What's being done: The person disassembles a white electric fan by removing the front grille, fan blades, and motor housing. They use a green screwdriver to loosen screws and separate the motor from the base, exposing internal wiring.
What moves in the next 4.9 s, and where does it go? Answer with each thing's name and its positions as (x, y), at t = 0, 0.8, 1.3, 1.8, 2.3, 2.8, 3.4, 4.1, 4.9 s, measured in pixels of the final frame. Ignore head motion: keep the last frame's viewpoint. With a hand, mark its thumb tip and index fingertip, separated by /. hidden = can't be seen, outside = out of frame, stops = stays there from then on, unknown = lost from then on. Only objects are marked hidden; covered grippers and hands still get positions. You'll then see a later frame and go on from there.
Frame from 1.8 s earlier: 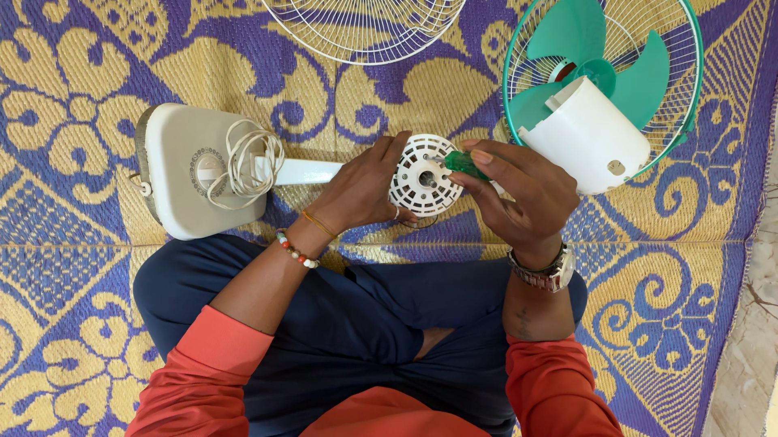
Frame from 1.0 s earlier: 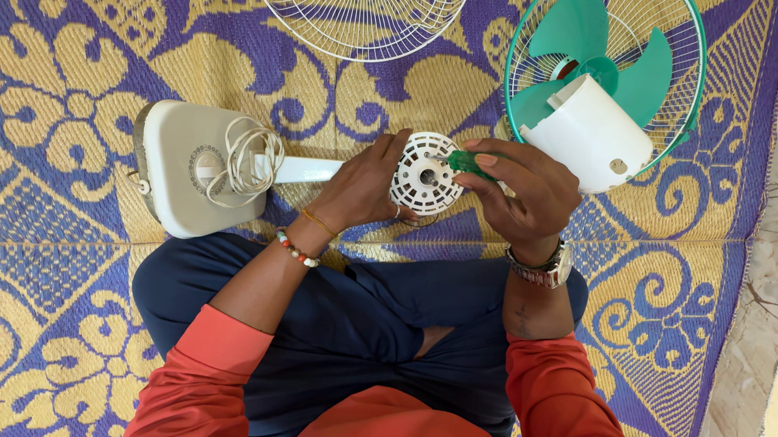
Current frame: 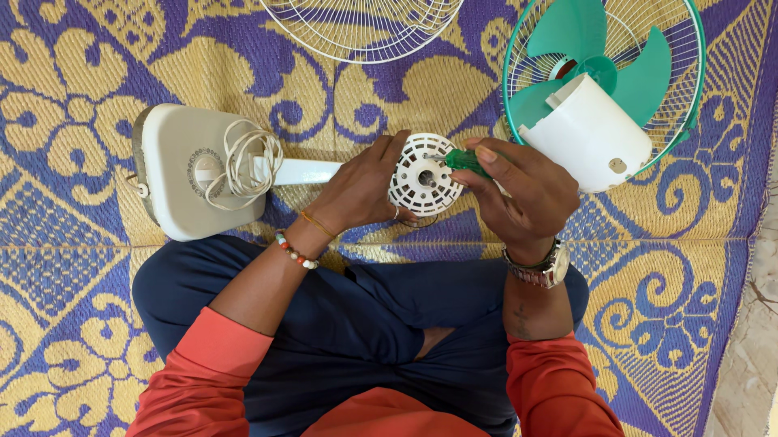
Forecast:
green-handled screwdriver: (463, 160) (466, 164) (458, 163) (453, 160) (446, 156) (457, 160) (461, 158) (456, 162) (465, 164)
right hand: (450, 172)/(481, 146) (453, 178)/(491, 161) (461, 167)/(473, 159) (457, 176)/(470, 162) (438, 167)/(454, 148) (450, 166)/(470, 152) (444, 167)/(473, 144) (452, 171)/(470, 158) (455, 169)/(481, 153)

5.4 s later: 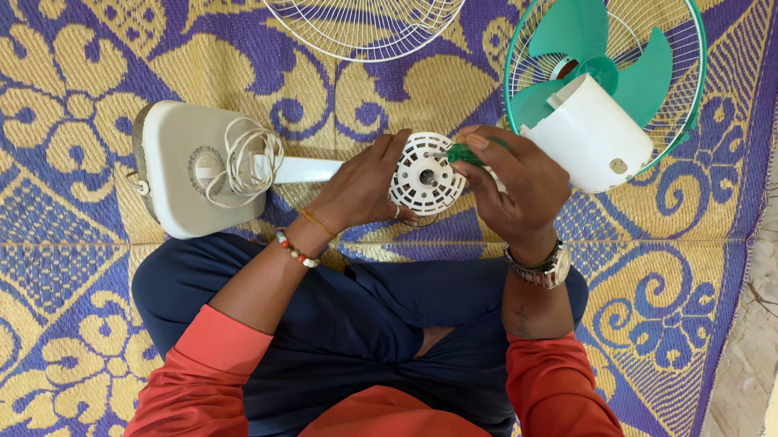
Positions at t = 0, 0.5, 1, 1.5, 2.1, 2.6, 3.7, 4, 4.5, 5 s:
right hand: (452, 159)/(473, 135) (443, 170)/(464, 151) (455, 169)/(476, 144) (461, 166)/(474, 146) (447, 164)/(468, 140) (455, 167)/(482, 142) (446, 169)/(465, 144) (448, 175)/(472, 145) (462, 164)/(475, 144) (450, 175)/(465, 156)

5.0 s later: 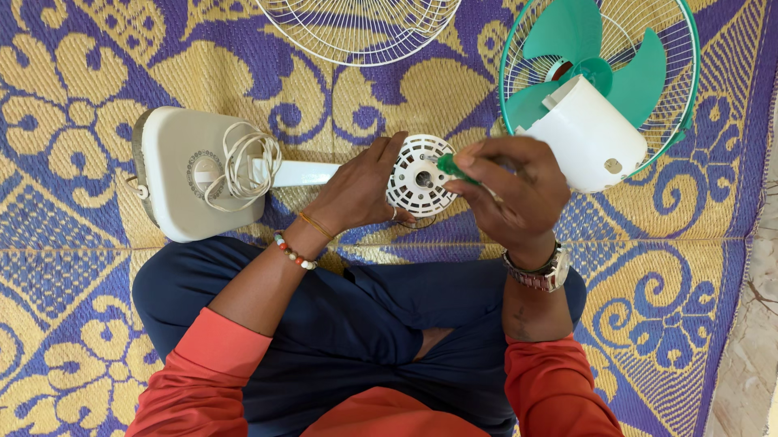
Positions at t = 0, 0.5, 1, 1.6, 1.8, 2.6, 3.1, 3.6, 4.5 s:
right hand: (446, 177)/(460, 157) (459, 166)/(468, 144) (447, 172)/(468, 152) (451, 165)/(465, 144) (451, 164)/(467, 144) (448, 174)/(468, 148) (452, 176)/(464, 154) (454, 179)/(469, 154) (452, 165)/(463, 147)

